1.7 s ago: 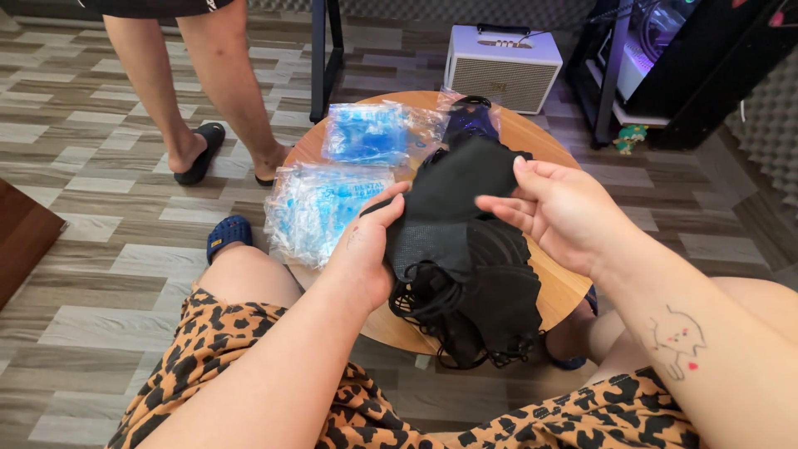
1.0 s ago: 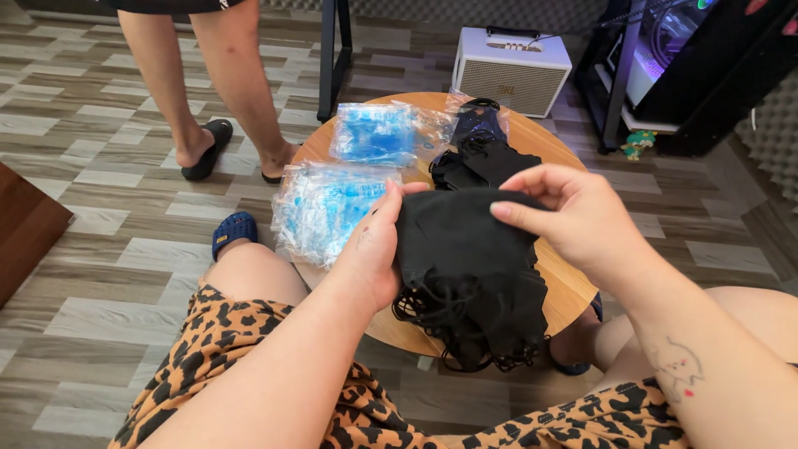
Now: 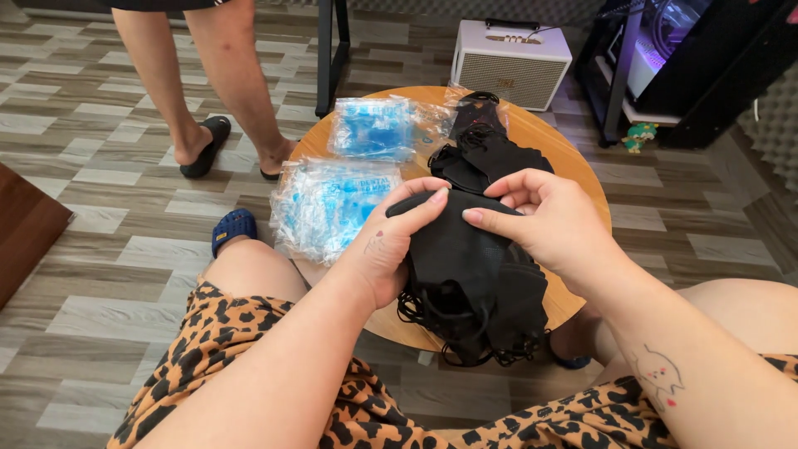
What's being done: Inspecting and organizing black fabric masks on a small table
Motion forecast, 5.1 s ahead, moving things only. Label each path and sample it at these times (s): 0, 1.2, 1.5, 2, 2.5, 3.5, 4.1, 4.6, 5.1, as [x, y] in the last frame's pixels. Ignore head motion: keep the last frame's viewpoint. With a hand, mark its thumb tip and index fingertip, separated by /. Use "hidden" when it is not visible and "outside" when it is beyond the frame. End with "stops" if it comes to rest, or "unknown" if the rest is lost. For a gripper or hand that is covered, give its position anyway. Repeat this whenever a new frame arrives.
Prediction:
stack of black fabric masks: [456, 239] [503, 213] [502, 214] [496, 221] [492, 226] [485, 228] [429, 245] [402, 245] [420, 219]
clear plastic bag with blue print: [345, 208] [345, 208] [377, 204] [381, 200] [380, 199] [414, 146] [401, 144] [317, 101] [322, 76]
left hand: [445, 192]/[447, 184] [373, 255]/[365, 242] [397, 257]/[371, 245] [395, 239]/[371, 248] [400, 243]/[371, 244] [389, 128]/[377, 148] [374, 128]/[369, 146] [291, 73]/[281, 108] [263, 29]/[249, 76]
right hand: [474, 218]/[492, 196] [516, 185]/[523, 193] [515, 185]/[520, 192] [511, 191]/[516, 197] [509, 195]/[513, 201] [502, 207]/[504, 197] [429, 222]/[436, 214] [401, 219]/[415, 218] [424, 193]/[433, 190]

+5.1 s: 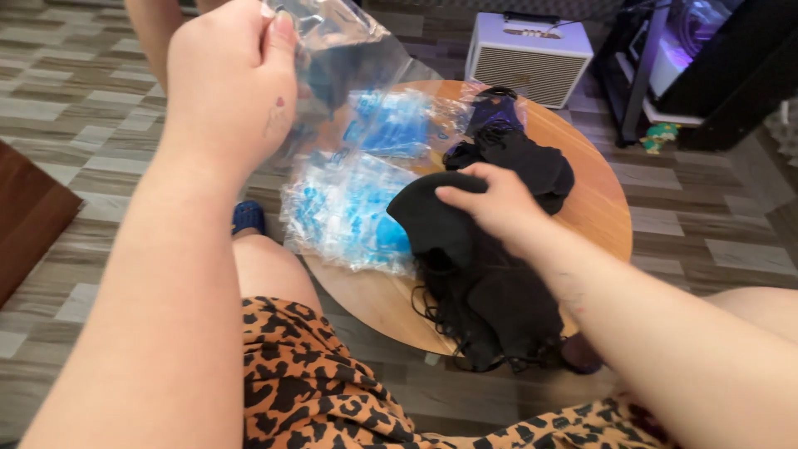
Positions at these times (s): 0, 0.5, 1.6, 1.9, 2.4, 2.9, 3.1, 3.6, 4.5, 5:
stack of black fabric masks: [435, 220] [489, 225] [521, 270] [522, 277] [537, 284] [559, 251] [557, 250] [553, 239] [557, 199] [549, 210]
clear plastic bag with blue print: [343, 69] [455, 104] [489, 232] [483, 235] [481, 237] [474, 234] [473, 241] [472, 244] [476, 234] [470, 186]
left hand: [280, 17]/[264, 67] [407, 63]/[412, 103] [521, 206]/[520, 203] [479, 212]/[505, 195] [455, 216]/[455, 236] [472, 213]/[455, 222] [471, 219]/[454, 230] [461, 214]/[452, 221] [462, 198]/[456, 211] [477, 175]/[462, 192]
right hand: [440, 193]/[450, 190] [504, 193]/[501, 177] [527, 244]/[522, 225] [523, 252]/[511, 233] [525, 254]/[527, 245] [555, 209]/[569, 200] [551, 203]/[578, 199] [556, 200]/[577, 201] [559, 171]/[567, 152] [534, 203]/[535, 166]

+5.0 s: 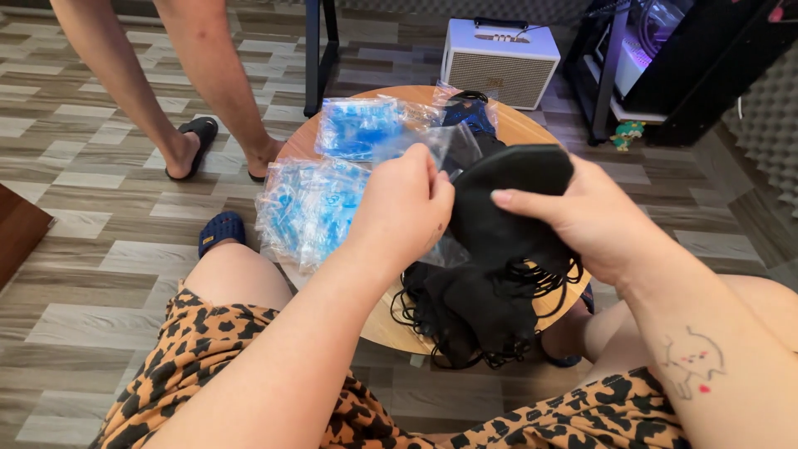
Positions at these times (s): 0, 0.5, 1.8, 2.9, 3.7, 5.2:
stack of black fabric masks: [509, 206] [490, 207] [468, 204] [445, 215] [403, 212] [429, 197]
clear plastic bag with blue print: [436, 187] [420, 151] [458, 198] [447, 212] [416, 218] [435, 194]
left hand: [441, 175]/[428, 192] [467, 180]/[449, 197] [425, 175]/[434, 191] [445, 199]/[441, 194] [385, 196]/[392, 190] [415, 176]/[412, 177]
right hand: [494, 200]/[495, 164] [481, 206]/[474, 194] [502, 190]/[498, 177] [495, 209]/[497, 204] [503, 224]/[495, 224] [493, 194]/[495, 190]

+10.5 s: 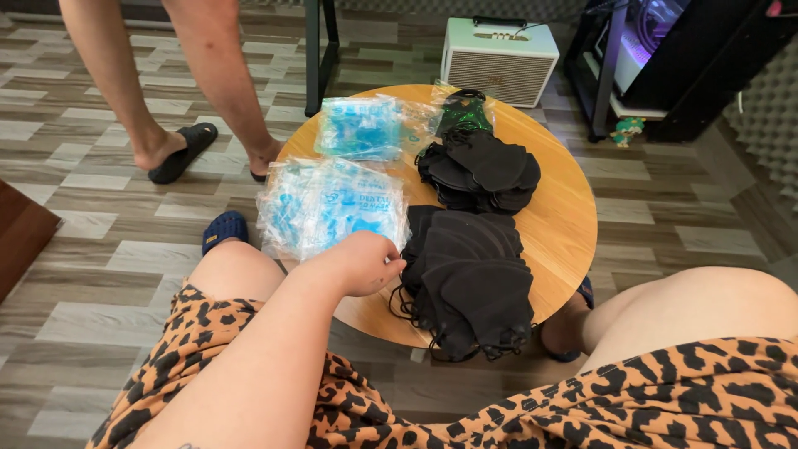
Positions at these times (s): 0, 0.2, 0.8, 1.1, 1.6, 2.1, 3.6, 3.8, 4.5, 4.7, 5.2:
black fabric mask: [480, 299] [480, 299] [474, 290] [466, 283] [453, 283] [465, 236] [454, 195] [436, 218] [385, 218] stops
left hand: [401, 266]/[395, 268] [401, 263]/[393, 273] [387, 264]/[382, 268] [387, 264]/[381, 270] [387, 266]/[382, 272] [387, 266]/[380, 271] [424, 169]/[435, 186] [429, 199]/[429, 205] [373, 192]/[376, 198] [373, 194]/[373, 203] [379, 195]/[380, 202]

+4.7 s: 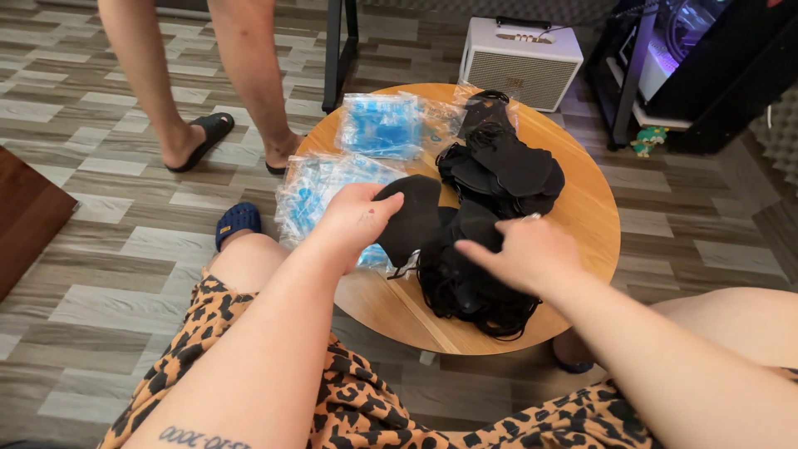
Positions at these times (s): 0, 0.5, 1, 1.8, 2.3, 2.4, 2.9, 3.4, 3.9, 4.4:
black fabric mask: [409, 217] [411, 216] [408, 213] [407, 202] [440, 221] [450, 224] [467, 219] [466, 219] [478, 217] [478, 229]
black fabric mask: [480, 243] [479, 246] [481, 248] [526, 200] [477, 209] [474, 210] [482, 207] [479, 211] [481, 214] [482, 227]
left hand: [397, 192]/[395, 201] [405, 194]/[403, 201] [396, 192]/[395, 201] [401, 178]/[398, 185] [437, 174]/[453, 181] [439, 173]/[454, 182] [442, 176]/[472, 185] [452, 182]/[474, 190] [460, 193]/[469, 165] [461, 203]/[480, 175]
right hand: [463, 248]/[498, 231] [499, 247]/[490, 231] [500, 244]/[502, 231] [526, 204]/[525, 199] [510, 188]/[515, 180] [494, 194]/[509, 179] [492, 186]/[508, 172] [487, 194]/[503, 182] [495, 184]/[522, 157] [499, 188]/[497, 175]

